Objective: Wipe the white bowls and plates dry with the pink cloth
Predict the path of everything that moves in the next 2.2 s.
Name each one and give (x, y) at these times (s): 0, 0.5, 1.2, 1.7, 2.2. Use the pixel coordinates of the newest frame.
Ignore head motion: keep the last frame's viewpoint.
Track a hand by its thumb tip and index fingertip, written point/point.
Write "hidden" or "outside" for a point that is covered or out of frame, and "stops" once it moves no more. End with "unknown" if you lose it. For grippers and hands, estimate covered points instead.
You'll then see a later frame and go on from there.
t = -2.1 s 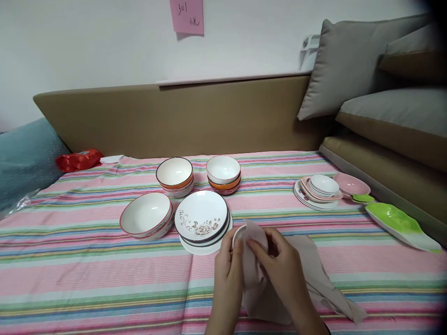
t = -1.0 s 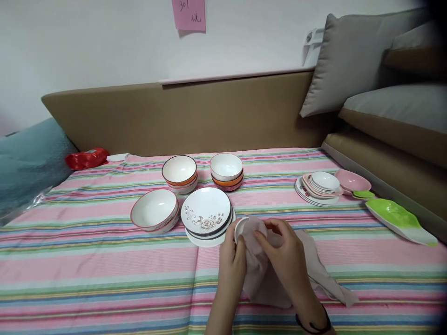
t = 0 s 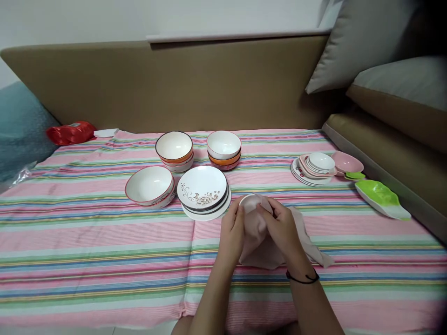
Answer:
pink cloth: (263, 238) (264, 236) (265, 244) (276, 234) (276, 235)
small white dish: (250, 205) (245, 210) (258, 200) (323, 157) (322, 156)
left hand: (244, 205)/(249, 197) (242, 207)/(243, 202) (248, 208)/(242, 193) (253, 220)/(259, 218) (254, 219)/(257, 218)
right hand: (258, 204)/(254, 199) (259, 203)/(279, 222) (265, 199)/(261, 201) (330, 163)/(329, 155) (326, 160)/(323, 155)

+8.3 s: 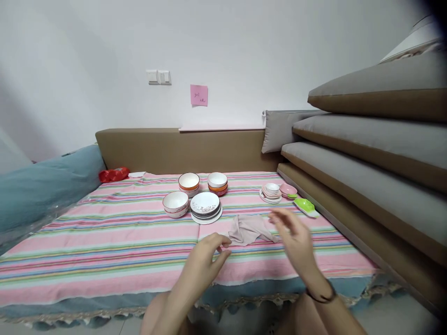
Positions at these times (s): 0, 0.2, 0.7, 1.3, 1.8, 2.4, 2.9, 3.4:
pink cloth: (251, 229) (251, 229) (251, 229) (242, 231) (236, 257) (227, 281) (232, 287) (250, 281)
left hand: (224, 253)/(226, 248) (231, 261)/(233, 250) (229, 231)/(232, 235) (218, 228)/(219, 237) (216, 251)/(217, 259) (208, 255)/(207, 256) (208, 265)/(209, 265) (226, 277)/(228, 277)
right hand: (266, 224)/(266, 220) (255, 258)/(254, 254) (271, 266)/(271, 268) (282, 257)/(279, 256) (244, 266)/(238, 253) (240, 279)/(237, 278) (235, 293)/(246, 297) (261, 282)/(256, 265)

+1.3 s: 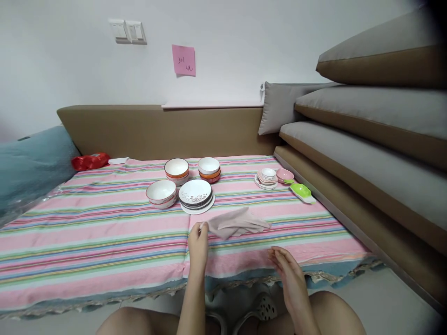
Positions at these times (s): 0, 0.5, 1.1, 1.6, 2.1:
pink cloth: (233, 223) (226, 252) (215, 284) (221, 290) (240, 286)
left hand: (206, 223)/(207, 232) (201, 253)/(203, 261) (190, 263)/(190, 261) (189, 277)/(193, 273) (210, 295)/(213, 291)
right hand: (276, 252)/(272, 249) (235, 265)/(228, 250) (229, 285)/(226, 284) (223, 302)/(236, 305) (254, 295)/(249, 275)

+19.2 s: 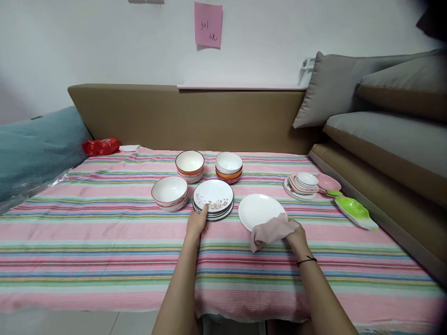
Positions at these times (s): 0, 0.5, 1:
left hand: (209, 205)/(207, 210) (205, 211)/(201, 216) (229, 238)/(238, 232)

